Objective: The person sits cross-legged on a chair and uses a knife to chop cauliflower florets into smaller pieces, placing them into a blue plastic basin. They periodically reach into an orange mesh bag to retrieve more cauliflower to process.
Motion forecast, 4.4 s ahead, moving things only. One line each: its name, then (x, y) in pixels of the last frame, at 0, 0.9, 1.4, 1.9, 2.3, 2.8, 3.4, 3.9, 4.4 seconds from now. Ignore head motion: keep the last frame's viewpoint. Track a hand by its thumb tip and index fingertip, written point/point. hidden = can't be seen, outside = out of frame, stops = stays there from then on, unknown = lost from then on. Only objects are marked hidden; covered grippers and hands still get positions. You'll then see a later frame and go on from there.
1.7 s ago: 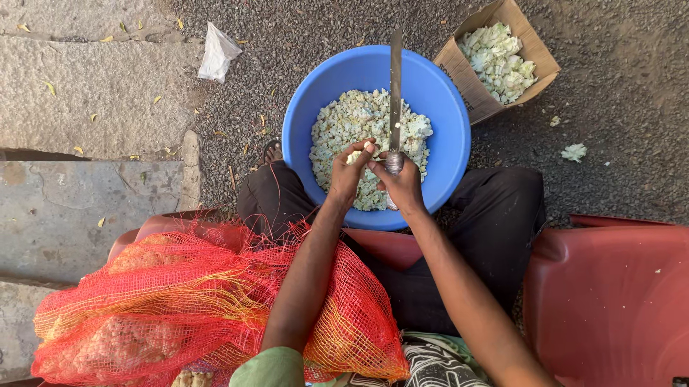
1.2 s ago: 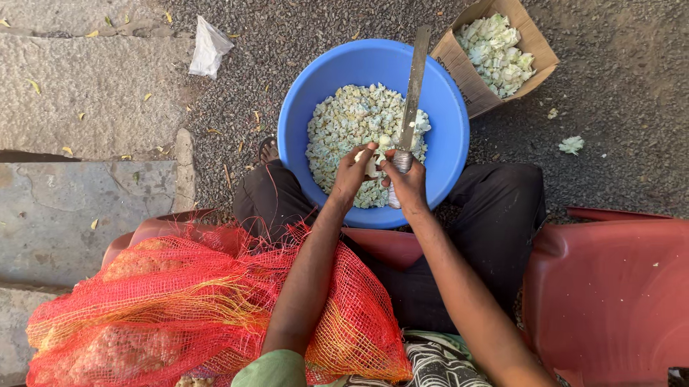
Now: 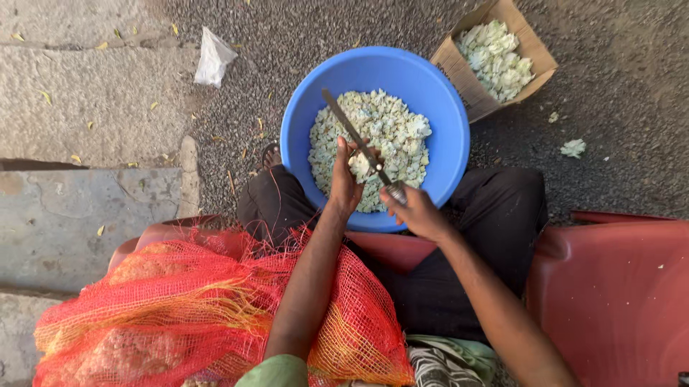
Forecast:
long knife with silver handle: (364, 149) (351, 152) (373, 128) (439, 122) (432, 130) (423, 137) (469, 83) (400, 124) (410, 113)
cauliflower floret: (361, 164) (353, 166) (366, 159) (400, 164) (396, 178) (401, 170) (362, 162) (377, 155) (369, 155)
left hand: (341, 143)/(367, 144) (319, 144)/(356, 142) (356, 151)/(362, 140) (395, 171)/(394, 166) (406, 183)/(401, 176) (397, 181)/(396, 173) (372, 157)/(367, 144) (369, 151)/(375, 134) (376, 160)/(371, 126)
right hand: (385, 197)/(384, 197) (364, 205)/(366, 206) (366, 174)/(377, 166) (405, 164)/(406, 158) (405, 165)/(404, 164) (405, 175)/(404, 168) (435, 136)/(442, 121) (396, 167)/(394, 157) (383, 157)/(397, 149)

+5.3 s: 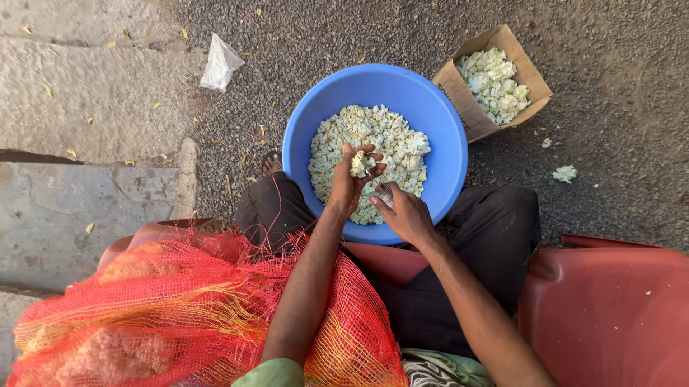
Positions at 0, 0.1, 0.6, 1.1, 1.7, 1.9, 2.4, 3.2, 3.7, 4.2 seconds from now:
long knife with silver handle: (368, 167) (366, 168) (395, 146) (366, 152) (394, 141) (402, 155) (386, 124) (369, 163) (360, 152) (378, 142)
left hand: (352, 148)/(372, 149) (362, 150)/(375, 152) (367, 157)/(375, 143) (354, 148)/(371, 138) (355, 155)/(339, 150) (357, 157)/(351, 152) (356, 157)/(356, 152) (347, 146)/(364, 142) (347, 146)/(370, 140) (367, 150)/(373, 153)
right hand: (373, 198)/(383, 191) (373, 197)/(386, 193) (382, 180)/(373, 181) (371, 195)/(379, 200) (384, 181)/(385, 180) (394, 170)/(402, 164) (372, 160)/(380, 156) (372, 192)/(385, 185) (367, 198)/(369, 192) (374, 176)/(373, 183)

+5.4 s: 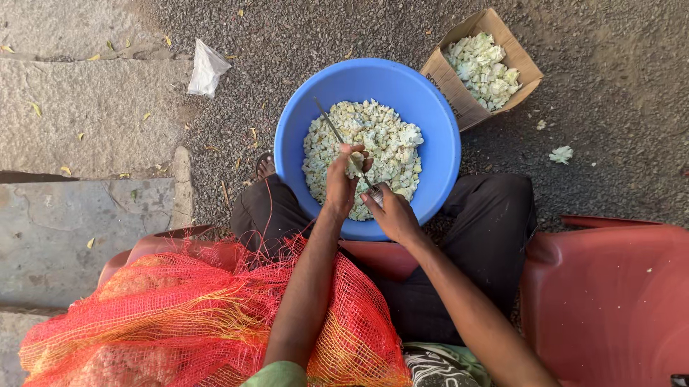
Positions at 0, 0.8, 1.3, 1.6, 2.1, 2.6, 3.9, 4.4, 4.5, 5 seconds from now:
long knife with silver handle: (350, 157) (383, 127) (359, 149) (356, 153) (383, 142) (356, 158) (401, 142) (384, 134) (403, 129) (432, 155)
cauliflower floret: hidden hidden hidden hidden hidden hidden (400, 163) (365, 163) (364, 164) (354, 153)
left hand: (347, 151)/(362, 149) (361, 162)/(367, 144) (350, 153)/(356, 144) (357, 152)/(350, 151) (351, 152)/(362, 141) (345, 153)/(352, 140) (349, 155)/(350, 151) (362, 154)/(362, 145) (360, 155)/(360, 145) (351, 150)/(344, 137)
right hand: (364, 196)/(376, 189) (369, 156)/(369, 163) (369, 189)/(379, 186) (369, 193)/(383, 186) (367, 174)/(370, 170) (363, 204)/(370, 202) (397, 167)/(411, 163) (379, 161)/(375, 169) (395, 157)/(388, 159) (419, 169)/(412, 172)

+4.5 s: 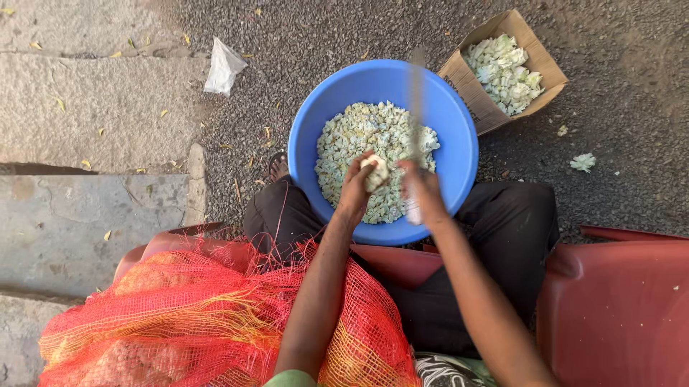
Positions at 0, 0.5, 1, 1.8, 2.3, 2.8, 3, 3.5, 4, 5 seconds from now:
long knife with silver handle: (416, 138) (446, 166) (415, 138) (403, 156) (421, 125) (365, 168) (360, 168) (372, 169) (499, 106) (367, 156)
cauliflower floret: (375, 172) (365, 162) (371, 168) (375, 173) (380, 172) (360, 169) (363, 171) (361, 169) (358, 160) (368, 167)
left hand: (371, 163)/(371, 152) (362, 158)/(355, 144) (369, 161)/(365, 149) (366, 154)/(369, 152) (365, 156)/(380, 152) (332, 150)/(356, 154) (356, 155)/(362, 153) (335, 150)/(365, 145) (361, 161)/(347, 151) (351, 155)/(372, 149)
right hand: (407, 167)/(399, 167) (432, 181)/(425, 182) (401, 177)/(397, 177) (384, 195)/(381, 195) (397, 169)/(400, 164) (374, 206)/(382, 209) (369, 210)/(376, 210) (370, 208)/(372, 206) (476, 111)/(479, 121) (376, 202)/(381, 201)

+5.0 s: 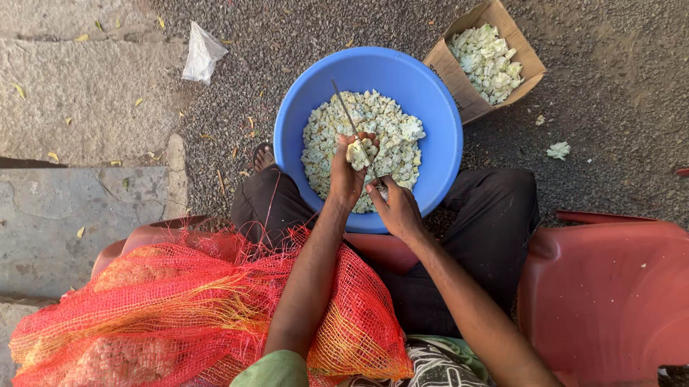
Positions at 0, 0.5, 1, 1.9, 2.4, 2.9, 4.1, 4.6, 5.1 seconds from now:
long knife with silver handle: (360, 143) (373, 149) (409, 114) (403, 116) (390, 136) (380, 140) (392, 141) (387, 132) (355, 139)
cauliflower floret: (361, 154) (358, 154) (377, 158) (373, 156) (367, 147) (368, 154) (367, 157) (364, 155) (366, 151)
left hand: (344, 141)/(364, 136) (356, 142)/(366, 138) (381, 156)/(374, 136) (387, 159)/(375, 141) (370, 151)/(372, 136) (376, 157)/(378, 141) (359, 143)/(368, 132) (355, 151)/(363, 136) (366, 144)/(371, 137)
right hand: (368, 188)/(373, 188) (368, 184)/(369, 186) (384, 164)/(394, 150) (385, 163)/(398, 161) (392, 173)/(391, 173) (383, 178)/(387, 180) (378, 168)/(376, 166) (381, 167)/(381, 166) (369, 180)/(376, 176)

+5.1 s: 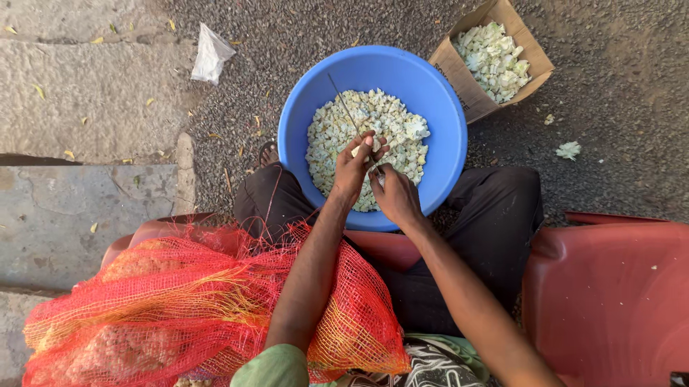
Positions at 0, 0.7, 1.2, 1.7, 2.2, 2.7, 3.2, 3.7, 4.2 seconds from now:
long knife with silver handle: (358, 134) (359, 143) (367, 155) (434, 127) (412, 154) (413, 153) (413, 119) (422, 141) (367, 147)
cauliflower floret: hidden hidden hidden hidden hidden hidden (379, 142) (364, 141) (362, 147)
left hand: (369, 139)/(375, 133) (341, 132)/(372, 132) (356, 137)/(368, 131) (376, 246)/(397, 220) (373, 273)/(396, 278) (348, 143)/(353, 137) (378, 140)/(377, 125) (352, 131)/(363, 128) (337, 124)/(363, 137)
right hand: (372, 176)/(379, 171) (369, 186)/(375, 185) (366, 184)/(367, 194) (415, 153)/(411, 154) (397, 185)/(410, 179) (405, 188)/(418, 170) (396, 140)/(390, 132) (409, 169)/(399, 174) (371, 184)/(379, 188)

